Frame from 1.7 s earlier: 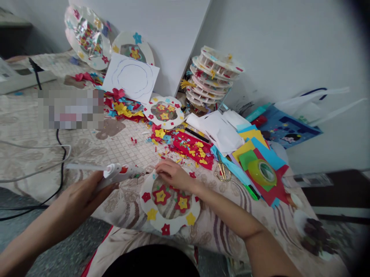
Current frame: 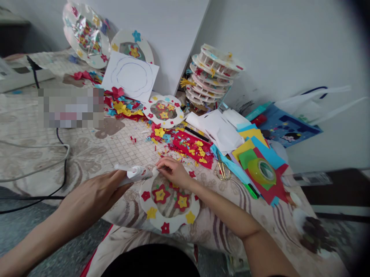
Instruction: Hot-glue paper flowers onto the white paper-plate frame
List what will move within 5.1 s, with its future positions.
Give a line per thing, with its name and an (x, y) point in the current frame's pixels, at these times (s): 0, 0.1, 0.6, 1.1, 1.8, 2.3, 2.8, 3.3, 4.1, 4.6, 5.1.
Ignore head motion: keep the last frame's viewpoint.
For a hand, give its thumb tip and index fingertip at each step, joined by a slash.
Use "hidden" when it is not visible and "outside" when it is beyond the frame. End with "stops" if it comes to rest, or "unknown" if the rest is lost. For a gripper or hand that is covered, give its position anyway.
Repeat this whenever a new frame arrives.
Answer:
white hot glue gun: (136, 175) (137, 174) (124, 174) (108, 166) (104, 164) (106, 156) (108, 150) (109, 145) stops
left hand: (128, 185)/(121, 191) (129, 185)/(122, 190) (114, 189)/(110, 190) (103, 183)/(95, 182) (102, 179)/(97, 174) unknown
right hand: (158, 170)/(158, 171) (158, 170)/(158, 171) (157, 173)/(156, 174) (154, 176)/(153, 177) (162, 177)/(154, 178) (162, 175)/(153, 177) (168, 170)/(159, 167) (206, 170)/(200, 166) (213, 171)/(209, 165) stops

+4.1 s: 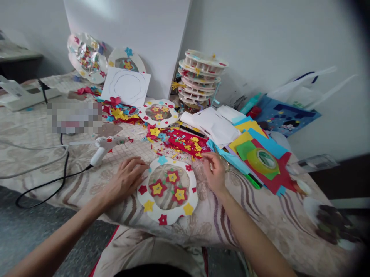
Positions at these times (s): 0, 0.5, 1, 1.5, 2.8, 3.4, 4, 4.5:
left hand: (143, 177)/(150, 170) (143, 176)/(150, 170) (143, 176)/(150, 169) (140, 181)/(147, 178) (142, 180)/(148, 176) (137, 174)/(140, 168) (136, 177)/(138, 170) (111, 161)/(98, 147)
right hand: (206, 161)/(202, 156) (206, 161)/(200, 157) (205, 161)/(200, 157) (210, 161)/(207, 155) (211, 162)/(206, 158) (202, 167)/(195, 163) (200, 172)/(191, 171) (198, 171)/(191, 169)

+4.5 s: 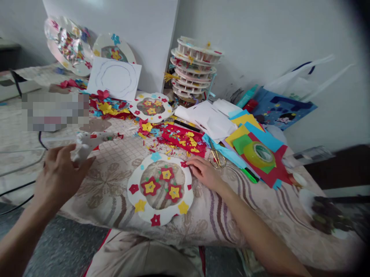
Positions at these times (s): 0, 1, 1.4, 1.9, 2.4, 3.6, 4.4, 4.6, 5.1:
white hot glue gun: (88, 142) (83, 127) (85, 119) (91, 121) (87, 123) (92, 127) stops
left hand: (96, 160)/(81, 145) (90, 136)/(81, 140) (89, 137)/(85, 135) (93, 138)/(90, 135) (86, 136)/(82, 135) (92, 146)/(83, 133) (120, 148)/(121, 144) (131, 141)/(132, 138) (132, 146)/(134, 144)
right hand: (193, 167)/(185, 165) (193, 164)/(186, 161) (144, 130)/(147, 128) (128, 120)/(137, 123) (155, 128)/(161, 128) (199, 142)/(202, 143) unknown

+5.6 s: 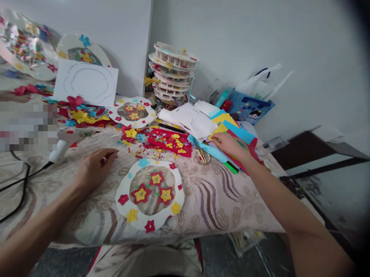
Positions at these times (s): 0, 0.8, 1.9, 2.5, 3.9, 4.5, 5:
left hand: (116, 155)/(117, 153) (123, 165)/(123, 161) (139, 165)/(139, 158) (199, 154)/(194, 161) (206, 173)/(216, 160) (202, 156)/(202, 161) (204, 151)/(203, 152)
right hand: (214, 140)/(211, 141) (200, 158)/(199, 160) (202, 147)/(197, 151) (202, 146)/(197, 146) (264, 143)/(267, 141) (213, 146)/(207, 147) (205, 155)/(204, 158)

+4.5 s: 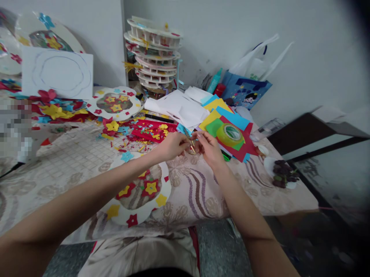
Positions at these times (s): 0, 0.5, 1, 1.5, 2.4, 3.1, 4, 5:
white paper-plate frame with flowers: (136, 189) (136, 189) (136, 189) (136, 189) (135, 187) (133, 179) (126, 170) (129, 180)
left hand: (188, 146)/(189, 151) (188, 140)/(188, 141) (141, 128)/(140, 128) (116, 141)/(118, 138) (99, 174)/(103, 173) (105, 161)/(105, 163) (65, 198)/(82, 191) (79, 213)/(93, 206)
right hand: (198, 134)/(193, 136) (190, 144)/(190, 147) (209, 132)/(204, 140) (210, 131)/(211, 131) (168, 158)/(172, 164) (165, 162)/(169, 162) (171, 162)/(163, 160) (168, 167)/(159, 172)

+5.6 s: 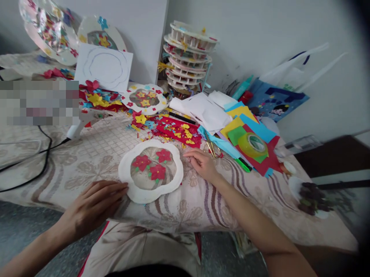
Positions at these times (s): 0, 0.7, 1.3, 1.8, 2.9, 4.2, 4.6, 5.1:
left hand: (115, 200)/(130, 191) (109, 190)/(118, 173) (105, 186)/(108, 175) (111, 200)/(111, 189) (112, 214)/(119, 193) (126, 140)/(128, 144) (141, 128)/(141, 135) (139, 135)/(136, 143)
right hand: (193, 158)/(183, 158) (190, 166)/(177, 162) (188, 166)/(177, 162) (188, 166)/(177, 163) (189, 166)/(178, 163) (186, 156)/(187, 162) (179, 153)/(182, 158) (181, 154)/(183, 160)

